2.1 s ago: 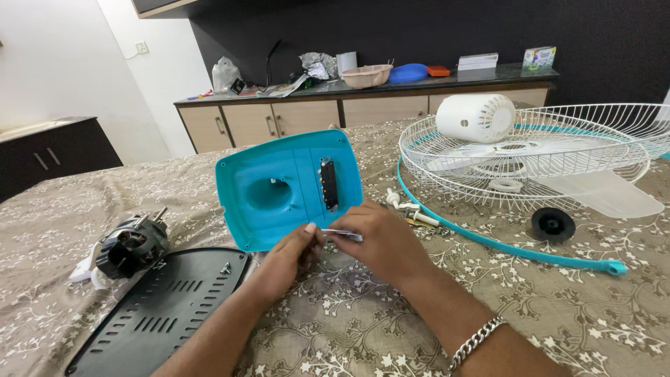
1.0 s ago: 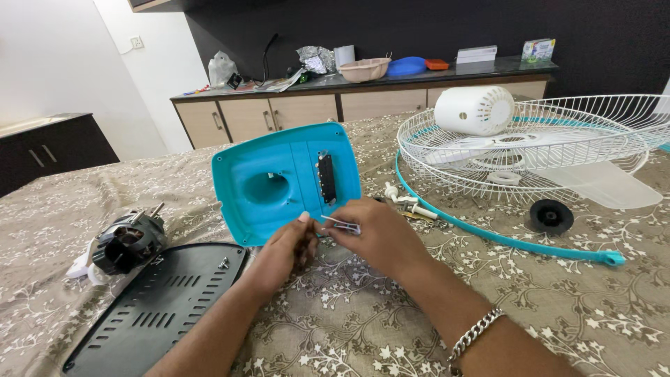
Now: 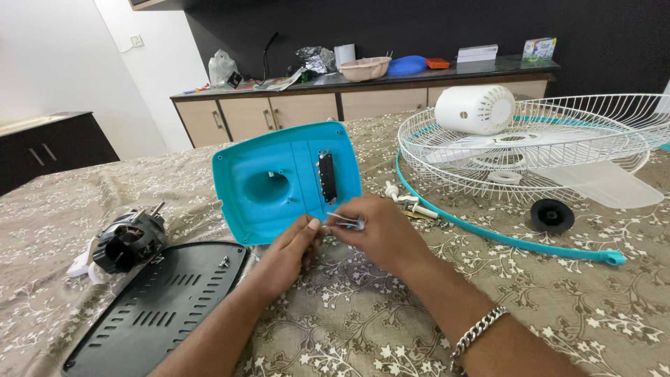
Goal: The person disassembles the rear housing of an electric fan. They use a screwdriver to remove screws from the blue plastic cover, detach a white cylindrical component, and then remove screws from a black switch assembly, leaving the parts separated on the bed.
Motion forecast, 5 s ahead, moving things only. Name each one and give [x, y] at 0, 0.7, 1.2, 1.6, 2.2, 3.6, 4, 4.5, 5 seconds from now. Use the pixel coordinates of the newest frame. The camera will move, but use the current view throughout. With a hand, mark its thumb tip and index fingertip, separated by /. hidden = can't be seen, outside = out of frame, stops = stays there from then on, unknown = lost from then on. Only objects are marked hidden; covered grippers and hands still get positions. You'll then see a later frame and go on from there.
white cylindrical capacitor with wires: [356, 225] [372, 259] [353, 228] [375, 254] [353, 228] [359, 220] [356, 224] [371, 263] [354, 229]
left hand: [313, 224]/[325, 237] [313, 224]/[318, 232] [315, 227]/[322, 242] [319, 226]/[321, 233] [312, 223]/[320, 238] [307, 219]/[313, 231] [309, 222]/[321, 239] [316, 223]/[316, 224] [307, 219]/[319, 236]
right hand: [333, 231]/[332, 221] [329, 225]/[328, 230] [330, 235]/[331, 225] [331, 226]/[327, 233] [330, 234]/[332, 225] [329, 224]/[330, 228] [333, 230]/[331, 220] [328, 229]/[328, 234] [329, 236]/[330, 229]

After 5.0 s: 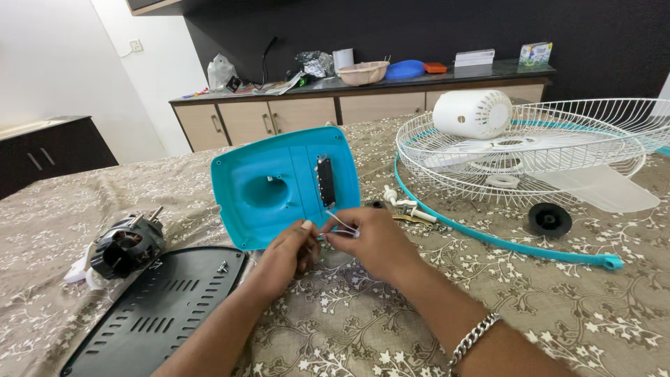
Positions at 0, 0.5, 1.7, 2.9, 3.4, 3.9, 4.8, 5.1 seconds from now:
white cylindrical capacitor with wires: [353, 234] [352, 235] hidden hidden hidden [401, 253] stops
bunch of small screws: [222, 268] [222, 268] [222, 268] [220, 265] [216, 263] [284, 250] [341, 247] [340, 247]
left hand: [306, 224]/[317, 241] [314, 230]/[318, 242] [209, 244]/[188, 233] [224, 263]/[218, 265] [220, 259]/[219, 265] [285, 244]/[288, 250] [157, 270]/[137, 249] [162, 272]/[148, 250]
right hand: [328, 240]/[329, 234] [326, 239]/[329, 235] [364, 242]/[380, 222] [339, 232]/[351, 227] [319, 236]/[335, 238] [333, 217]/[297, 243] [346, 224]/[334, 227] [346, 220]/[327, 233]

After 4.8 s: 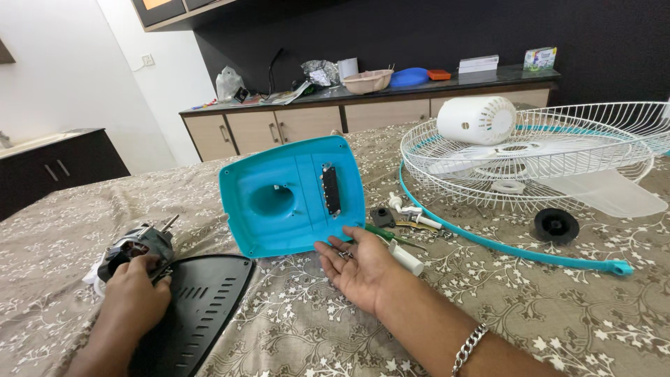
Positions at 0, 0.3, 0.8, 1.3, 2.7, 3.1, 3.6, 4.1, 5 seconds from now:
left hand: [167, 279]/[148, 258] [172, 280]/[158, 258] [225, 255]/[212, 241] [266, 242]/[257, 248] [251, 255]/[243, 273] [232, 256]/[231, 261] [244, 235]/[244, 231] [305, 255]/[309, 237] [244, 263]/[236, 260]
right hand: [351, 231]/[340, 235] [351, 227]/[332, 241] [341, 247]/[327, 243] [348, 227]/[327, 238] [330, 226]/[328, 247] [326, 243]/[317, 251] [322, 233]/[303, 245] [315, 228]/[295, 251] [313, 240]/[314, 240]

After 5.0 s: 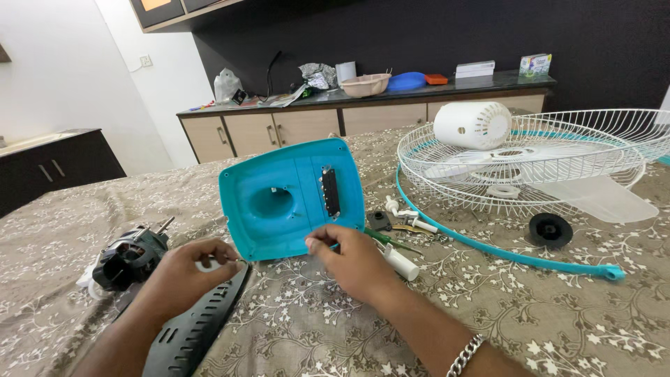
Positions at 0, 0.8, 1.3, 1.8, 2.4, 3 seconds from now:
white cylindrical capacitor with wires: [401, 264] [400, 265] [404, 277] stops
green-handled screwdriver: [387, 240] [387, 240] [384, 240] [382, 239] [402, 248] hidden
left hand: [240, 267]/[232, 263] [242, 229]/[221, 216] [244, 236]/[234, 220] [237, 245]/[221, 226] [247, 257]/[224, 226] [246, 259]/[225, 226]
right hand: [310, 244]/[311, 244] [371, 217]/[387, 232] [369, 243]/[382, 243] [391, 246]/[389, 232] [404, 215]/[409, 214] [370, 230]/[383, 217]

